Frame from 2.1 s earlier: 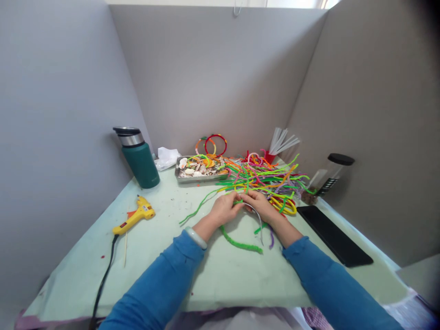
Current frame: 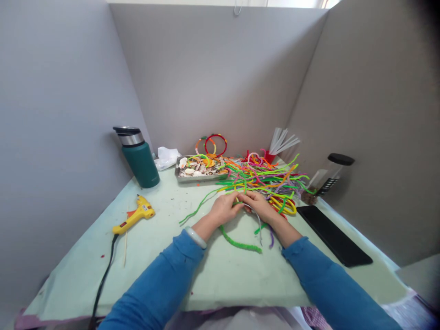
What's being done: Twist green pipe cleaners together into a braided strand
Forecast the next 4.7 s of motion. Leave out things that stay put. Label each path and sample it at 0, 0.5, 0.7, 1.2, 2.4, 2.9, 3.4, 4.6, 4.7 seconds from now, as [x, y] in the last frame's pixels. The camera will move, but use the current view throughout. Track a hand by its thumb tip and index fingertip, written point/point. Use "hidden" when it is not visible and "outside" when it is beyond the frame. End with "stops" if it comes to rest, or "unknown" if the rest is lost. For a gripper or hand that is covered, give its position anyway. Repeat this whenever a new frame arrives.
left hand: [242, 205]/[241, 202] [242, 206]/[241, 202] [242, 206]/[241, 203] [243, 206]/[242, 206] [241, 199]/[242, 197] [240, 197]/[241, 198] stops

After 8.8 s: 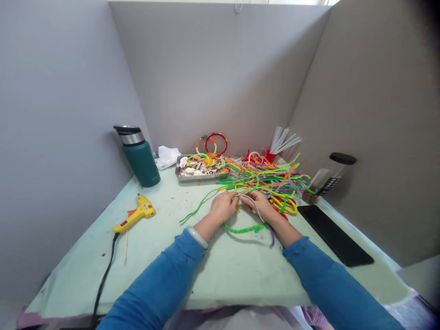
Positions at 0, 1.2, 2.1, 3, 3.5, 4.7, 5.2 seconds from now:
right hand: [241, 198]/[244, 203] [240, 199]/[243, 205] [242, 195]/[241, 194] [242, 197]/[247, 206] [243, 195]/[244, 206] [242, 197]/[239, 192] [242, 196]/[239, 189]

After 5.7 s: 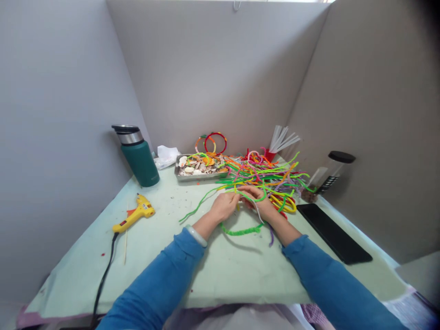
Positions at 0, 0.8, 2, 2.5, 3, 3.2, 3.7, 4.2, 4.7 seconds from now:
thin headband partly wrapped with green pipe cleaner: [229, 232] [225, 240] [230, 239] [231, 238] [231, 238] [232, 238] stops
right hand: [243, 193]/[239, 190] [242, 196]/[239, 198] [245, 190]/[248, 202] stops

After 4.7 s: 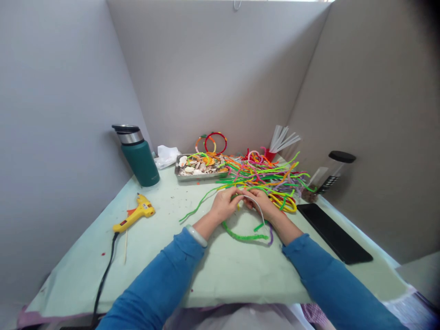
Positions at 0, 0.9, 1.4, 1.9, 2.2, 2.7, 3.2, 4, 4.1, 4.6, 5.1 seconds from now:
right hand: [244, 191]/[246, 201] [242, 197]/[241, 201] stops

